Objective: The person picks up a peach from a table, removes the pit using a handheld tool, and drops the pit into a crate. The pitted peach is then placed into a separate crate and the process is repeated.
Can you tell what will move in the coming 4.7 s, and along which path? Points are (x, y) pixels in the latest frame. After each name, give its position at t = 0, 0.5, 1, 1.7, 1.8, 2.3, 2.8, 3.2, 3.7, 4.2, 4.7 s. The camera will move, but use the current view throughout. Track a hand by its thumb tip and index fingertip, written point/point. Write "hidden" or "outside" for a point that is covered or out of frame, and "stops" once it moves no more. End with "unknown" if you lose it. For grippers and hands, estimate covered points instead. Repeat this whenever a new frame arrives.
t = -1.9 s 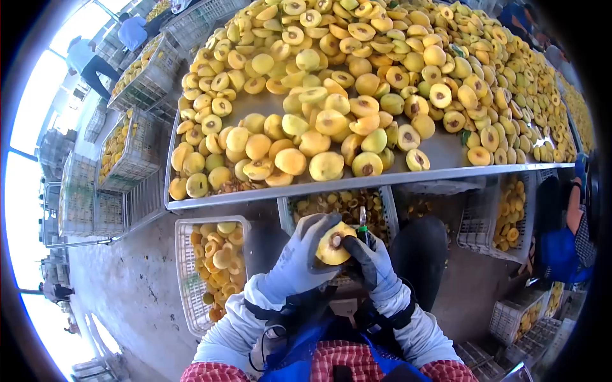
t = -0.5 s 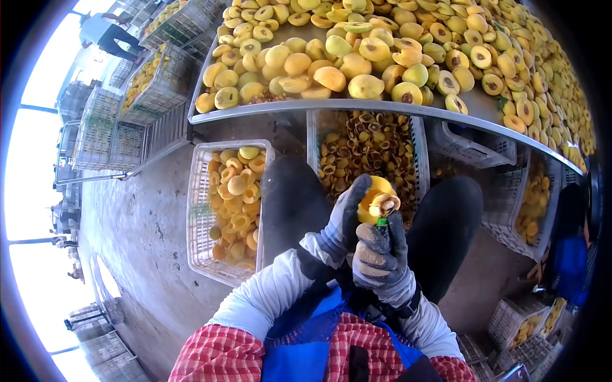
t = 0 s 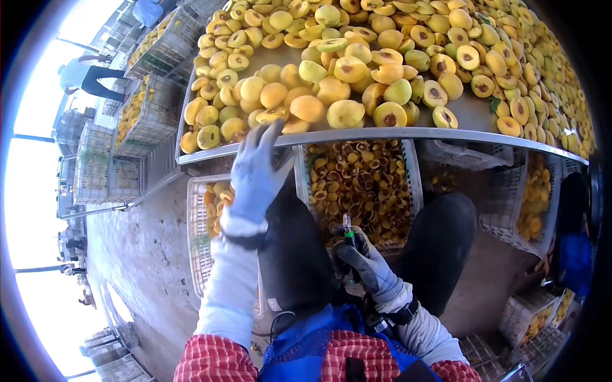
pitting tool with metal loop and green collar: (349, 234) (383, 201) (364, 219) (363, 246) (364, 241) (351, 261) (364, 248) (344, 220) (350, 228) (371, 202) (380, 195)
orange-yellow peach half: (306, 108) (339, 151) (345, 203) (355, 226) (358, 223) (350, 233) (256, 226) (308, 240) hidden hidden hidden
yellow peach half: (272, 115) (272, 115) (272, 115) (272, 115) (272, 115) (272, 115) (272, 115) (272, 115) (272, 115) (291, 117) (348, 150)
left hand: (290, 157)/(278, 126) (342, 146)/(338, 132) (334, 195)/(342, 191) (348, 226)/(344, 207) (351, 220)/(355, 204) (358, 230)/(359, 215) (253, 223)/(259, 212) (290, 239)/(290, 224) (267, 146)/(251, 141) (282, 117)/(276, 108) (358, 149)/(342, 132)
right hand: (345, 248)/(339, 231) (379, 209)/(372, 205) (361, 232)/(364, 225) (358, 256)/(351, 244) (360, 252)/(349, 250) (363, 253)/(351, 280) (375, 246)/(360, 270) (327, 242)/(346, 214) (346, 243)/(349, 228) (366, 209)/(359, 206) (370, 206)/(367, 200)

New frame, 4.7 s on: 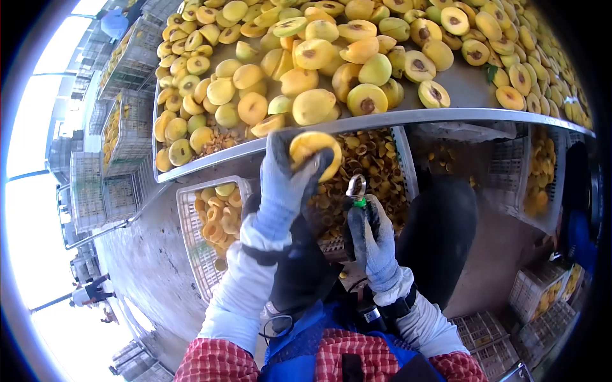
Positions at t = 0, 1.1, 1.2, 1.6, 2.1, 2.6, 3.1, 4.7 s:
pitting tool with metal loop and green collar: (360, 202) (343, 256) (339, 259) (338, 276) (331, 280) (324, 286) (325, 255) (344, 248)
yellow peach half: (316, 156) (324, 239) (324, 245) (334, 250) (337, 251) (322, 249) hidden hidden
orange-yellow peach half: (252, 108) (252, 108) (252, 108) (252, 108) (252, 108) (252, 108) (252, 108) (219, 236)
left hand: (325, 154)/(306, 135) (312, 249)/(306, 224) (314, 253)/(309, 227) (330, 244)/(347, 231) (326, 244)/(338, 237) (294, 236)/(317, 235) (228, 156)/(211, 144) (232, 235)/(217, 224)
right hand: (349, 216)/(345, 208) (339, 272)/(338, 249) (337, 276)/(334, 254) (348, 273)/(331, 293) (341, 268)/(332, 302) (338, 269)/(329, 304) (339, 248)/(326, 278) (356, 242)/(337, 274)

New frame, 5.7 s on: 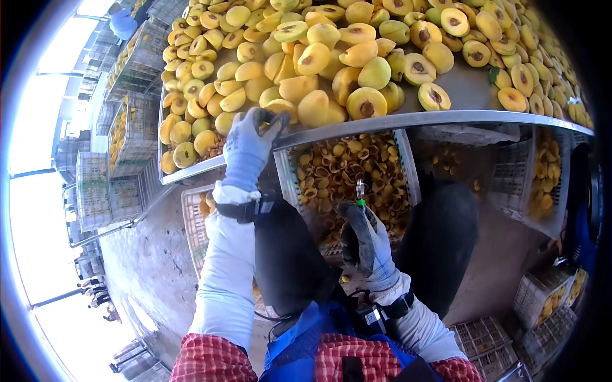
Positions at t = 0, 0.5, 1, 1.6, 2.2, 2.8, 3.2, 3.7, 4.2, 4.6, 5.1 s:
pitting tool with metal loop and green collar: (361, 202) (364, 192) (344, 206) (345, 251) (337, 283) (327, 248) (336, 232) (340, 218) (335, 252) (343, 258) (337, 265)
yellow peach half: (280, 111) (278, 118) (311, 172) (330, 234) (345, 247) hidden hidden hidden hidden hidden hidden
greenish-yellow peach half: (226, 123) (226, 123) (226, 123) (226, 123) (226, 123) (226, 123) (238, 130) (312, 220) (317, 238) (334, 243) (325, 247)
left hand: (285, 124)/(262, 115) (285, 117)/(272, 110) (311, 168)/(296, 138) (326, 235)/(329, 211) (319, 241)/(346, 237) (228, 137)/(209, 135) (248, 139)/(245, 124) (313, 225)/(305, 192) (307, 242)/(305, 219) (316, 239)/(324, 227) (325, 243)/(327, 230)
right hand: (355, 207)/(341, 208) (360, 197)/(349, 205) (347, 221)/(347, 214) (340, 266)/(333, 257) (352, 271)/(340, 308) (340, 242)/(325, 271) (344, 227)/(327, 249) (323, 236)/(327, 226) (332, 265)/(333, 251) (340, 268)/(333, 256) (345, 256)/(317, 271)

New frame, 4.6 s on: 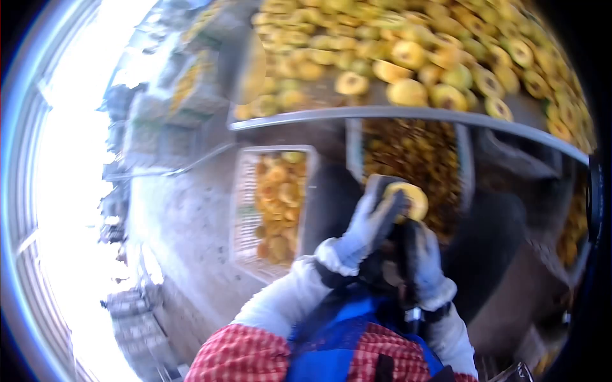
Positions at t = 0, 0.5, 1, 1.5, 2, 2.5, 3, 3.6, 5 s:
pitting tool with metal loop and green collar: (405, 225) (401, 229) (402, 225) (388, 242) (412, 225) (403, 209) (418, 175) (406, 215) (404, 231)
greenish-yellow peach half: (406, 202) (397, 205) (383, 211) (393, 219) (364, 202) hidden hidden hidden hidden
large yellow peach half: (406, 93) (406, 93) (406, 93) (406, 93) (406, 93) (406, 93) (398, 147) (386, 196) (279, 176)
left hand: (394, 192)/(401, 185) (402, 197)/(403, 188) (373, 196)/(382, 194) (394, 206)/(401, 204) (341, 184)/(358, 185) (404, 108)/(376, 92) (401, 137)/(398, 126) (382, 187)/(388, 177) (287, 176)/(279, 167)
right hand: (402, 234)/(396, 223) (408, 224)/(381, 229) (404, 244)/(396, 225) (401, 235)/(387, 267) (422, 224)/(406, 245) (411, 210)/(394, 228) (428, 186)/(409, 200) (402, 224)/(402, 222) (416, 225)/(396, 249)

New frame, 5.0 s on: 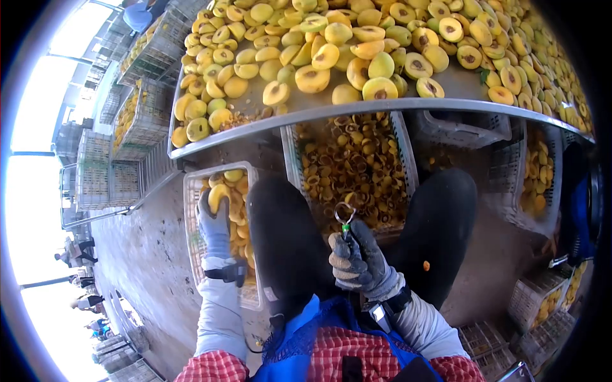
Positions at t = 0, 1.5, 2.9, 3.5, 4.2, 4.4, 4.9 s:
pitting tool with metal loop and green collar: (345, 228) (348, 214) (341, 235) (340, 216) (380, 172) (383, 178) (366, 207)
yellow peach half: (275, 93) (336, 199) (314, 219) hidden hidden hidden hidden
large yellow peach half: (312, 78) (312, 78) (312, 78) (320, 77) (355, 167) (354, 179) (336, 191)
left hand: (225, 196)/(217, 188) (322, 186)/(329, 176) (300, 210)/(303, 201) (326, 82)/(299, 70) (347, 142)/(353, 133) (341, 156)/(350, 147) (337, 187)/(335, 171)
right hand: (357, 220)/(341, 248) (345, 226)/(351, 217) (351, 229)/(341, 262) (350, 214)/(336, 240) (370, 175)/(364, 175) (367, 186)/(364, 181) (362, 215)/(363, 213)

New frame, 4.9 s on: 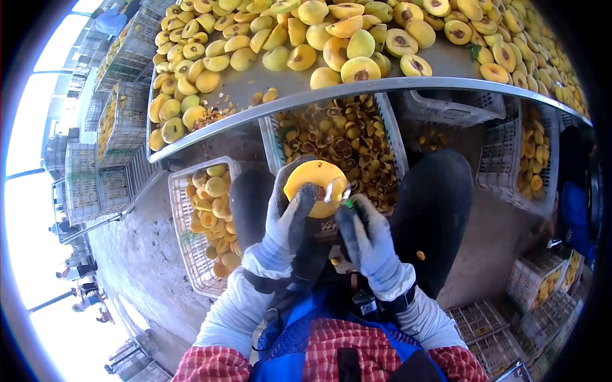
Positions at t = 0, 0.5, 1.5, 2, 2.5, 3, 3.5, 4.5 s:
pitting tool with metal loop and green collar: (348, 203) (345, 219) (337, 232) (348, 230) (343, 208) (352, 180) (354, 198) (361, 187)
large yellow peach half: (316, 187) (322, 204) (333, 213) (298, 210) hidden hidden hidden hidden
yellow peach half with pit: (416, 66) (416, 66) (416, 66) (416, 66) (416, 66) (391, 64) (278, 86) (314, 74)
left hand: (313, 187)/(311, 166) (314, 202)/(304, 182) (333, 207)/(330, 186) (271, 201)/(287, 192) (315, 107)/(295, 74) (378, 63)/(389, 45) (284, 70)/(281, 47) (330, 81)/(318, 57)
right hand: (344, 214)/(345, 210) (344, 232)/(343, 223) (346, 235)/(333, 261) (359, 220)/(349, 256) (354, 199)/(340, 233) (356, 179)/(340, 204) (360, 199)/(346, 213) (364, 216)/(341, 208)

